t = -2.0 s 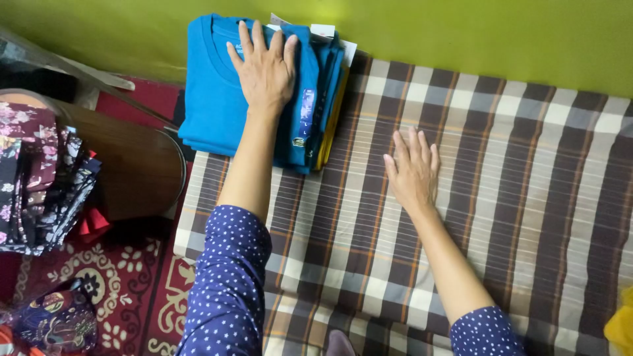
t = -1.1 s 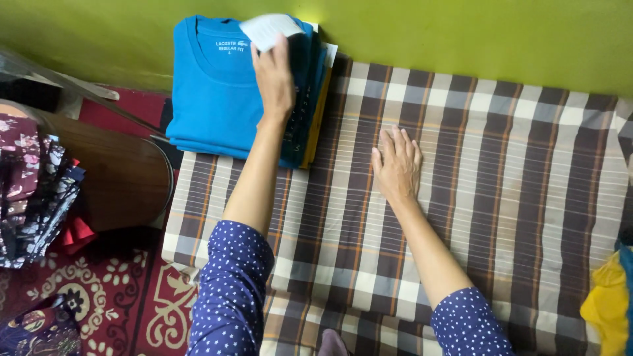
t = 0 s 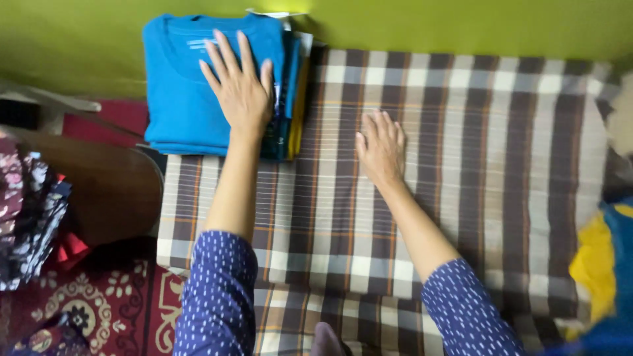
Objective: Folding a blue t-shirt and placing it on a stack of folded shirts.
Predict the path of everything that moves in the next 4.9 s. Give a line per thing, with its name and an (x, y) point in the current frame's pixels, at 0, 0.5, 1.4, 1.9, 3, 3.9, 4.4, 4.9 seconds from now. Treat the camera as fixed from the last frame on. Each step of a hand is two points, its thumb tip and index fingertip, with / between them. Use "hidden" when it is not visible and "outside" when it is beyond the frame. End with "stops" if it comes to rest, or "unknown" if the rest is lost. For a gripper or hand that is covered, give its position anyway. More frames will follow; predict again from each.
blue t-shirt: (621, 262) (621, 262) outside (584, 306) (480, 249) (374, 231) (388, 285) (434, 279)
left hand: (270, 60)/(241, 32) (447, 236)/(445, 203) (464, 249)/(467, 226) (489, 255)/(493, 234) (390, 164)/(395, 177) (340, 204)/(327, 177) (382, 233)/(392, 219) (324, 200)/(327, 191)
right hand: (359, 136)/(365, 116) (482, 218)/(497, 200) outside (541, 303)/(553, 289) (567, 264)/(573, 258) (443, 246)/(458, 217) (419, 239)/(439, 203) (530, 273)/(535, 294)

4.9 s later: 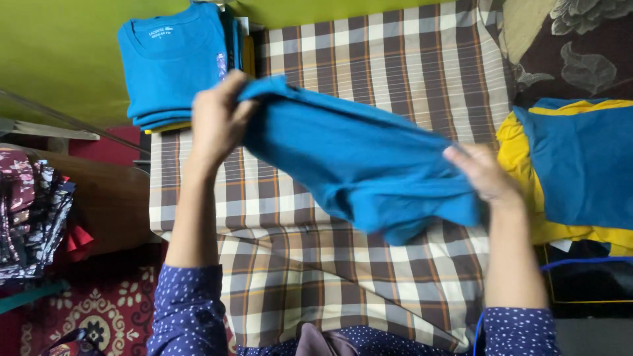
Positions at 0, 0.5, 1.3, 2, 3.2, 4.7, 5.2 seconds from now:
blue t-shirt: (361, 163) (347, 65) (334, 65) (352, 127) (354, 98) (378, 133) (370, 135)
left hand: (251, 105)/(249, 93) (311, 37)/(287, 15) (260, 130)/(252, 131) (264, 209)/(268, 215) (282, 101)/(264, 81) (363, 206)/(365, 184) (234, 174)/(217, 180)
right hand: (448, 150)/(456, 167) (432, 67)/(451, 30) (387, 69)/(375, 47) (487, 180)/(477, 166) (455, 82)/(467, 65) (391, 164)/(397, 140) (448, 154)/(463, 133)

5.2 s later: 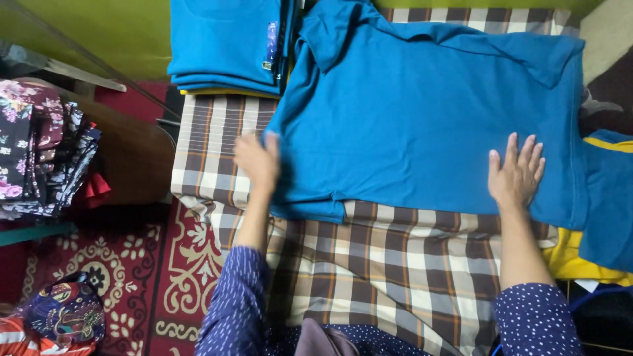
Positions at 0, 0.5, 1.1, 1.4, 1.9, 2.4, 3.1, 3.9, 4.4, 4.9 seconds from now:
blue t-shirt: (420, 119) (412, 116) (422, 117) (424, 120) (417, 119) (418, 150) (427, 145) (427, 110) (429, 105) (429, 117)
left hand: (270, 133)/(251, 135) (256, 119)/(240, 109) (268, 155)/(261, 158) (256, 146)/(248, 149) (255, 163)/(252, 174) (249, 192)/(243, 201) (349, 134)/(332, 113) (373, 22)/outside (366, 12)/outside (372, 26)/outside
right hand: (494, 153)/(515, 135) (494, 151)/(515, 132) (298, 176)/(296, 149) (427, 155)/(439, 133) (552, 179)/(577, 190) (582, 221)/(588, 234) (528, 161)/(548, 145) (524, 27)/(547, 9) (498, 35)/(521, 12) (378, 70)/(379, 46)

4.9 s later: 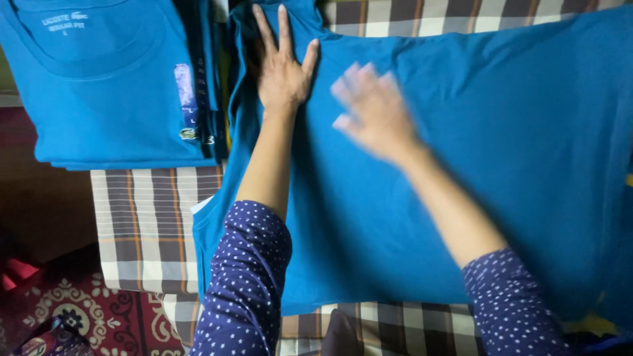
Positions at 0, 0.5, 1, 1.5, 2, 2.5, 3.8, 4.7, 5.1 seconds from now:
blue t-shirt: (410, 173) (400, 167) (414, 167) (417, 163) (412, 166) (409, 167) (403, 186) (405, 191) (404, 193)
left hand: (317, 41)/(280, 7) (315, 41)/(278, 7) (316, 39)/(279, 7) (316, 35)/(278, 3) (315, 37)/(277, 5) (315, 39)/(280, 8) (283, 205)/(268, 179) (263, 317)/(252, 289) (270, 321)/(229, 290)
right hand: (337, 119)/(333, 81) (487, 64)/(523, 39) (393, 114)/(421, 66) (360, 213)/(353, 179) (423, 150)/(435, 114) (539, 71)/(561, 42) (494, 192)/(520, 169) (491, 249)/(511, 231) (523, 283)/(542, 258)

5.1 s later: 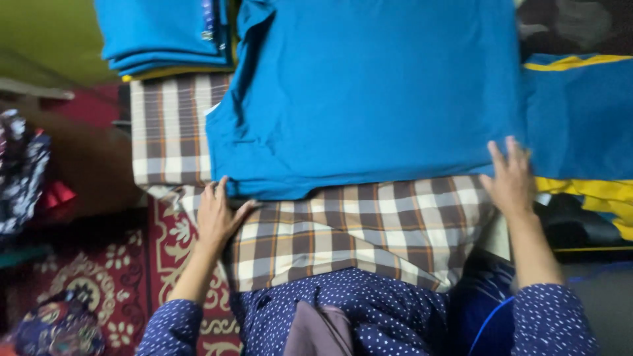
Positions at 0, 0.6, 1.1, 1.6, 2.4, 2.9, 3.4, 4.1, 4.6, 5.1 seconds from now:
blue t-shirt: (371, 89) (373, 64) (379, 39) (371, 57) (371, 96) (364, 92) (359, 95) (347, 101) (346, 103) (351, 100)
left hand: (256, 202)/(223, 176) (205, 125)/(207, 139) (210, 84)/(198, 113) (195, 108)/(187, 126) (378, 158)/(376, 135) (242, 101)/(194, 79) (180, 102)/(170, 112) (212, 132)/(204, 130) (207, 129)/(189, 111) (223, 143)/(204, 133)
right hand: (482, 178)/(491, 143) (517, 116)/(514, 107) (514, 60)/(520, 66) (514, 80)/(530, 97) (377, 152)/(376, 128) (407, 118)/(418, 96) (398, 116)/(406, 93) (275, 150)/(270, 132) (269, 148)/(263, 131) (270, 160)/(262, 144)

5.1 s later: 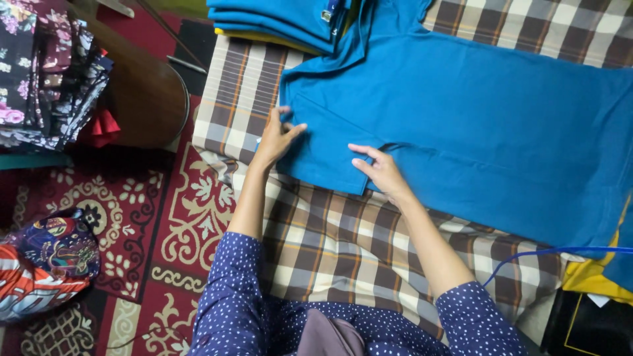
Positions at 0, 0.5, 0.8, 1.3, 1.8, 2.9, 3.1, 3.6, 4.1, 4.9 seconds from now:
blue t-shirt: (453, 133) (451, 131) (451, 131) (457, 133) (464, 134) (471, 134) (468, 137) (461, 129) (461, 138) (460, 129)
left hand: (308, 127)/(291, 110) (308, 101)/(304, 79) (307, 124)/(291, 102) (306, 89)/(295, 75) (289, 126)/(270, 126) (333, 113)/(321, 91) (331, 111)/(319, 88) (332, 108)/(319, 84) (432, 168)/(418, 132) (524, 210)/(539, 181)
right hand: (353, 162)/(351, 144) (358, 152)/(358, 131) (353, 166)/(355, 141) (371, 145)/(380, 116) (392, 161)/(391, 145) (346, 147)/(349, 121) (344, 143)/(347, 116) (397, 184)/(394, 158) (555, 208)/(581, 192) (561, 203)/(586, 183)

